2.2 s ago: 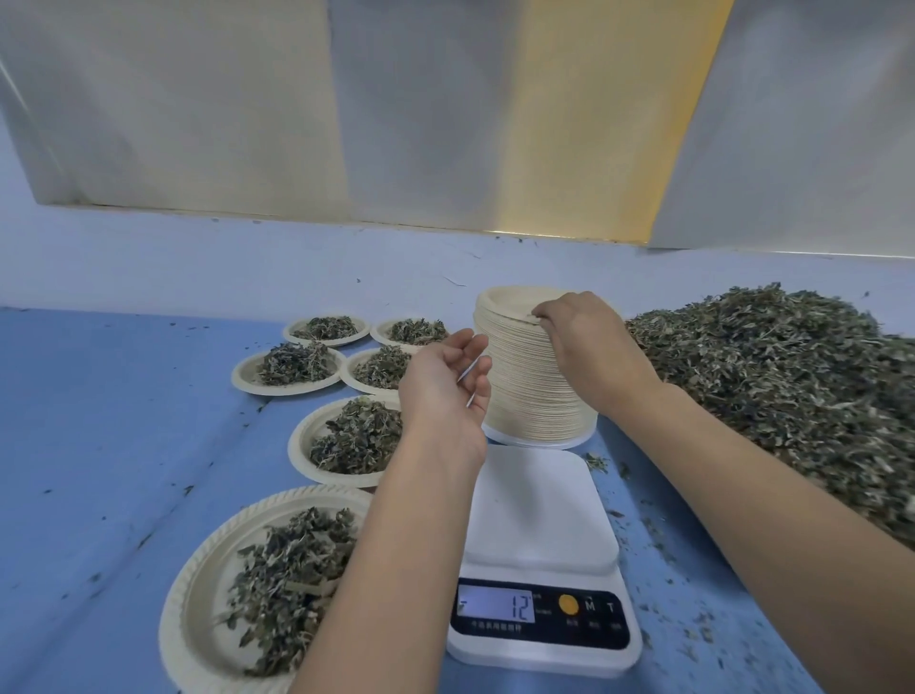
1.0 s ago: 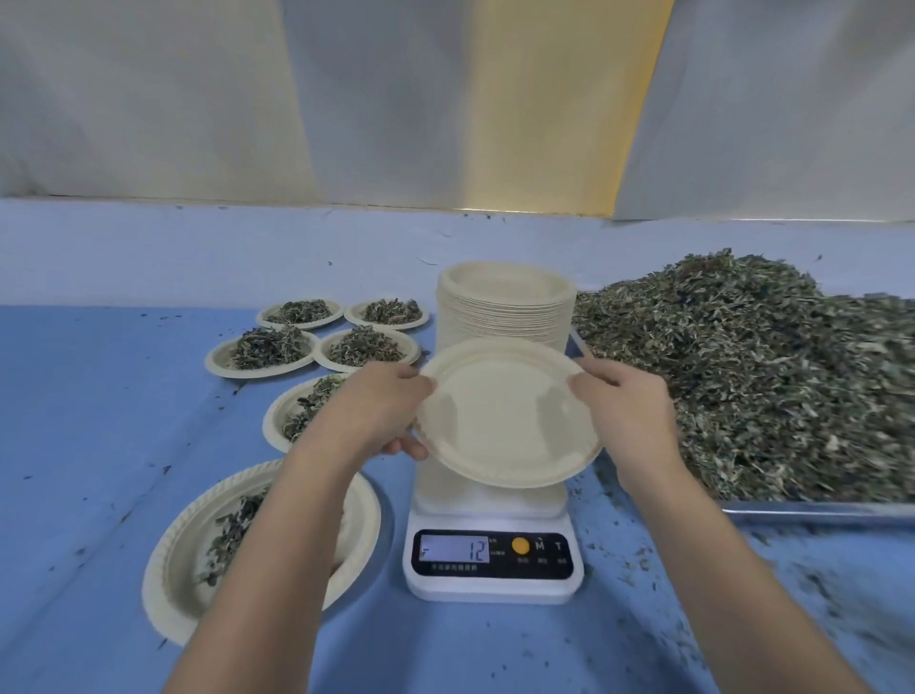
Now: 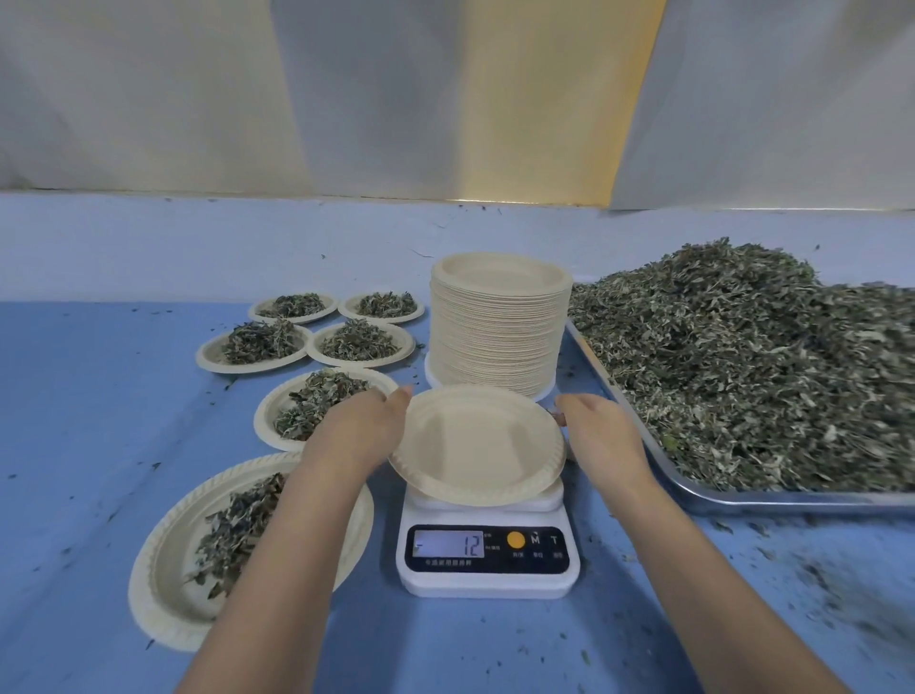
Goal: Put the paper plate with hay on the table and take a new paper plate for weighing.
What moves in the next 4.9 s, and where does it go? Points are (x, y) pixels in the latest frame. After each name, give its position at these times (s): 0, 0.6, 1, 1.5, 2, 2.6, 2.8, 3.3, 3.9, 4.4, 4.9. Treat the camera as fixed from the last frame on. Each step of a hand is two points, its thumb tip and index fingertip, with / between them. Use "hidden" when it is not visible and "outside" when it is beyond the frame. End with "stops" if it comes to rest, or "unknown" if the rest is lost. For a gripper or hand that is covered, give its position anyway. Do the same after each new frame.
bunch of dried hay: hidden hidden hidden hidden (684, 382) (482, 374) (478, 391) (472, 387) (461, 388) (461, 401) (465, 417)
left hand: (405, 380)/(391, 414) (557, 347)/(564, 374) (622, 332)/(656, 354) (609, 336)/(642, 358) (571, 353)/(602, 363) (412, 304)/(448, 314) (437, 317)/(467, 332) (427, 341)/(438, 343) (390, 334)/(414, 346) (384, 326)/(405, 333) (383, 329)/(403, 334)
right hand: (565, 399)/(566, 437) (662, 405)/(682, 379) (634, 425)/(643, 375) (642, 415)/(644, 405) (701, 341)/(682, 344) (472, 333)/(460, 342) (452, 353)/(446, 362) (443, 362)/(440, 352) (455, 364)/(458, 352) (471, 350)/(462, 367) (471, 339)/(452, 324)

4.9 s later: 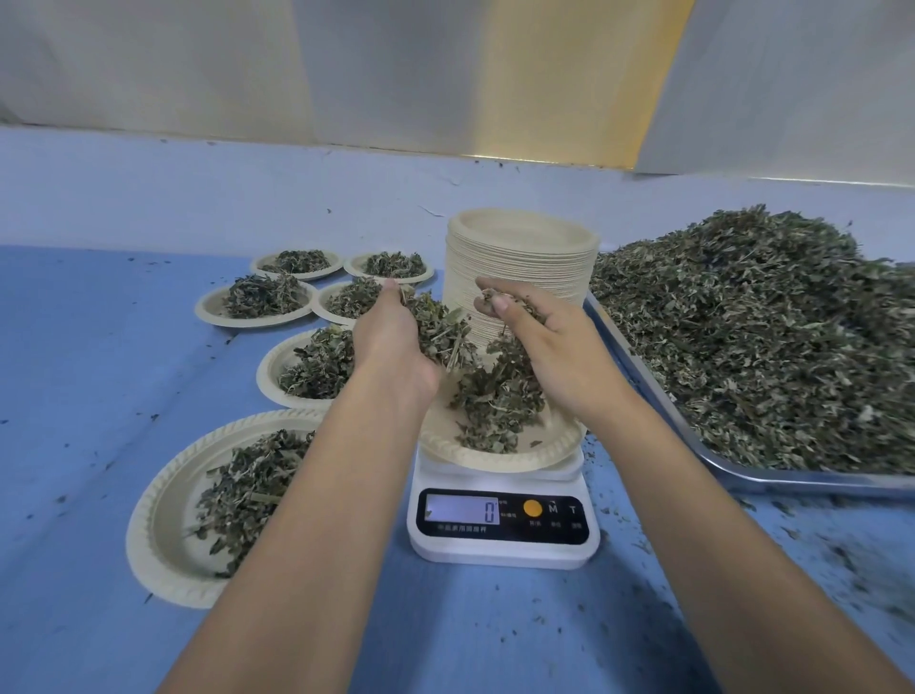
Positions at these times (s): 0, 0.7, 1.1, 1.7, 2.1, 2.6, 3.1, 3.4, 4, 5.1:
bunch of dried hay: (482, 379) (479, 382) (480, 384) (480, 386) (483, 387) (481, 387) (481, 388) (489, 402) stops
left hand: (397, 282)/(417, 289) (399, 289)/(421, 285) (395, 289)/(420, 288) (397, 291)/(418, 292) (396, 287)/(413, 294) (408, 285)/(433, 290) (386, 284)/(401, 281) (390, 286)/(413, 285) (423, 284)/(452, 288) (410, 287)/(425, 285)
right hand: (493, 296)/(472, 279) (519, 272)/(498, 264) (487, 297)/(473, 280) (518, 286)/(503, 321) (480, 305)/(466, 301) (462, 343)/(462, 325) (480, 317)/(479, 342) (482, 309)/(476, 325) (443, 343)/(439, 304) (495, 329)/(487, 317)

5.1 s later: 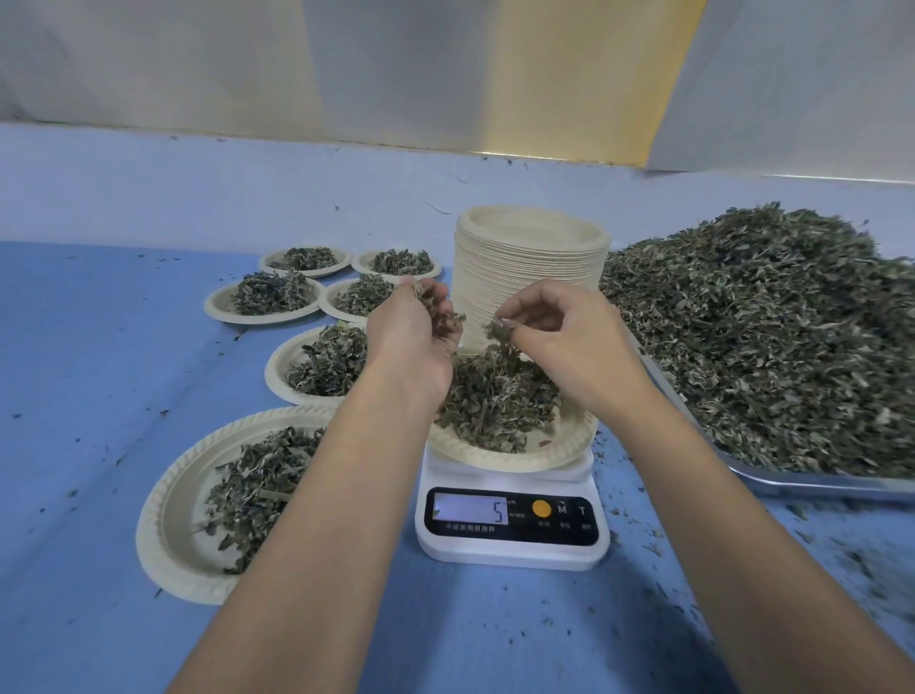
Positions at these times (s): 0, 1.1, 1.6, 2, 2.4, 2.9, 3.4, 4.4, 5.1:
left hand: (419, 285)/(434, 283) (450, 281)/(476, 277) (479, 285)/(511, 286) (448, 284)/(479, 280) (449, 275)/(482, 272) (474, 266)/(508, 271) (490, 271)/(525, 281) (635, 279)/(669, 270) (747, 302)/(752, 302)
right hand: (504, 328)/(497, 315) (457, 329)/(458, 278) (492, 311)/(485, 296) (521, 291)/(525, 282) (520, 294)/(509, 287) (473, 308)/(474, 290) (480, 312)/(478, 304) (664, 296)/(637, 289) (780, 338)/(774, 322)

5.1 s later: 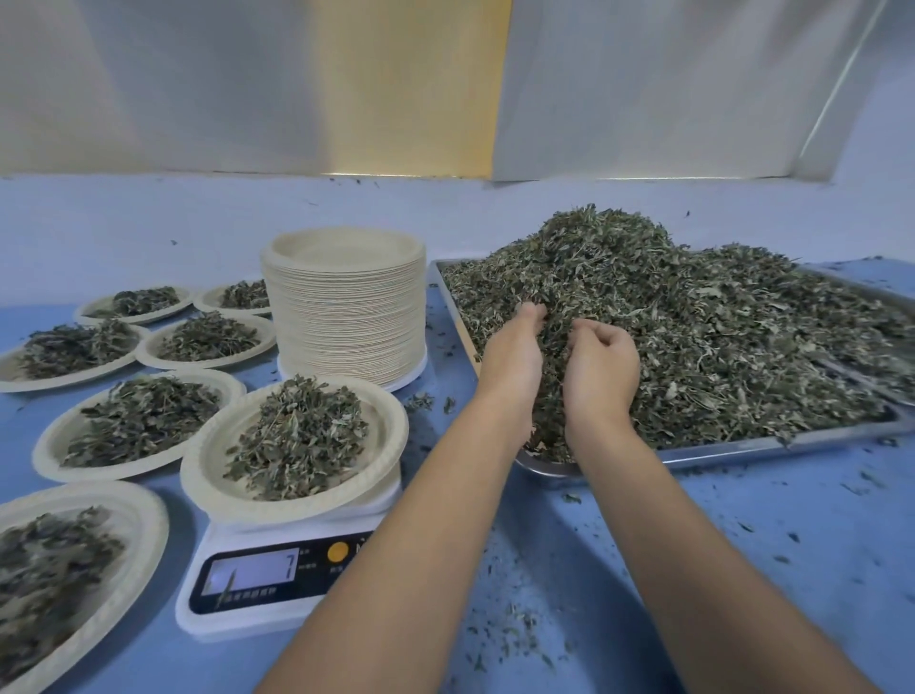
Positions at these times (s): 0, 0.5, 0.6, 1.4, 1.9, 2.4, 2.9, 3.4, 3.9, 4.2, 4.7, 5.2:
beige paper plate: (295, 449) (295, 449) (295, 449) (295, 449) (304, 447) (298, 428) (97, 391) outside outside outside outside outside
bunch of dried hay: (299, 438) (299, 438) (299, 438) (299, 438) (298, 437) (295, 420) (99, 380) outside outside outside outside outside
left hand: (534, 303)/(550, 301) (545, 293)/(539, 292) (551, 315)/(571, 316) (278, 320)/(304, 299) (209, 373)/(238, 353) (205, 382)/(221, 362) outside/(1, 364) outside outside outside outside/(17, 341) (176, 291)/(191, 273)
right hand: (578, 332)/(572, 317) (580, 342)/(563, 325) (568, 347)/(545, 333) (384, 327)/(360, 324) (395, 363)/(369, 350) (382, 357)/(347, 341) (201, 315)/(191, 327) (102, 360)/(86, 365) (104, 371)/(83, 376) (116, 376)/(99, 382) (154, 355)/(122, 354) (315, 234)/(307, 222)

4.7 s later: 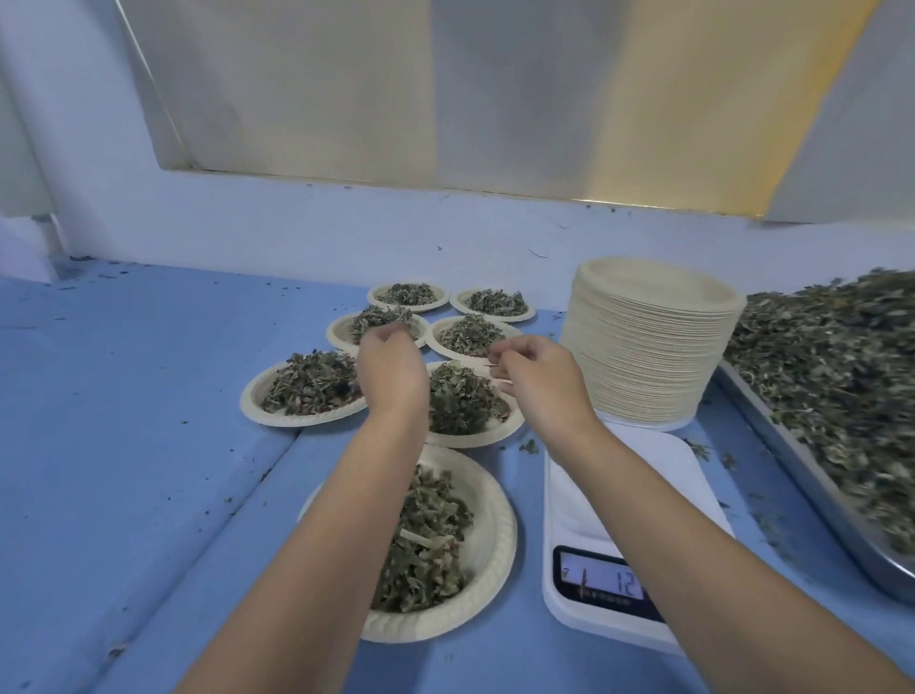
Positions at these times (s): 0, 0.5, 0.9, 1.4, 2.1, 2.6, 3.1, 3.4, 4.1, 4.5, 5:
beige paper plate: (661, 286) (661, 286) (645, 279) (662, 251) (658, 364) (633, 454) (638, 473) (641, 478) (653, 479) stops
left hand: (399, 344)/(411, 322) (559, 308)/(586, 295) (556, 312)/(583, 294) (574, 302)/(597, 293) (562, 358)/(570, 379) (554, 400)/(554, 412) (557, 401)/(537, 422) (552, 400)/(537, 429) (700, 376)/(733, 393) (844, 381)/(893, 405) (865, 365)/(914, 388)
right hand: (503, 354)/(485, 348) (669, 271)/(651, 257) (652, 295)/(641, 301) (669, 286)/(636, 256) (753, 340)/(744, 307) (731, 412)/(745, 454) (733, 424)/(756, 463) (732, 429)/(763, 472) (851, 440)/(859, 473) (852, 499)/(886, 571) (877, 424)/(867, 419)

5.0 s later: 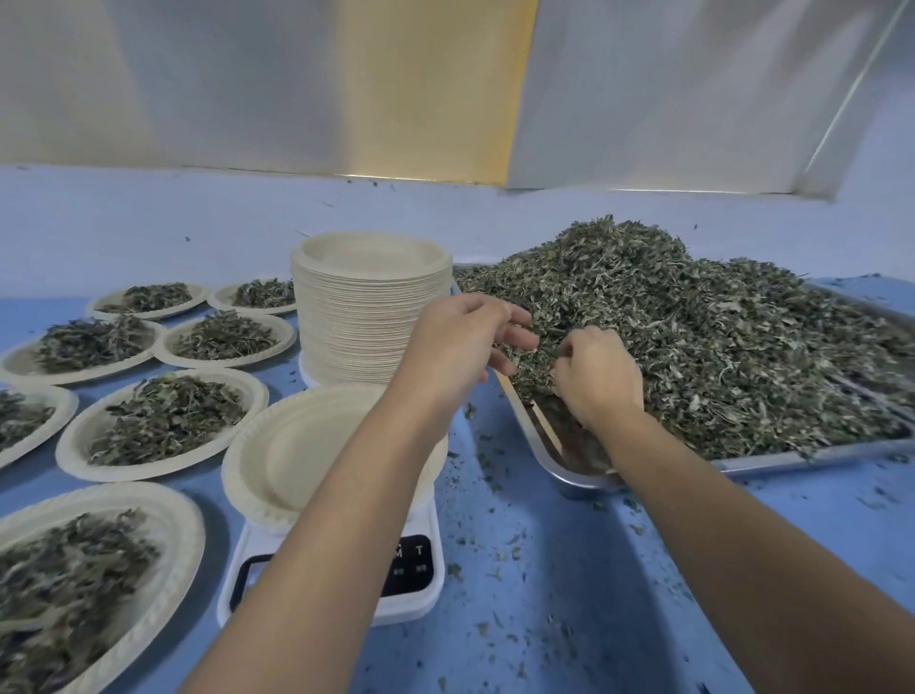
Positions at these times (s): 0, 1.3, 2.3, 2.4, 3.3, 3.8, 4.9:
bunch of dried hay: hidden hidden (539, 317) (504, 291) (337, 409) (336, 399) (326, 411)
left hand: (503, 307)/(533, 321) (473, 314)/(501, 325) (435, 331)/(456, 332) (407, 326)/(429, 328) (297, 326)/(330, 333) (294, 338)/(324, 341) (234, 321)/(256, 324)
right hand: (567, 352)/(565, 349) (518, 375)/(525, 340) (552, 267)/(536, 268) (512, 242)/(496, 244) (301, 375)/(285, 361) (295, 379)/(298, 345) (345, 386)/(301, 353)

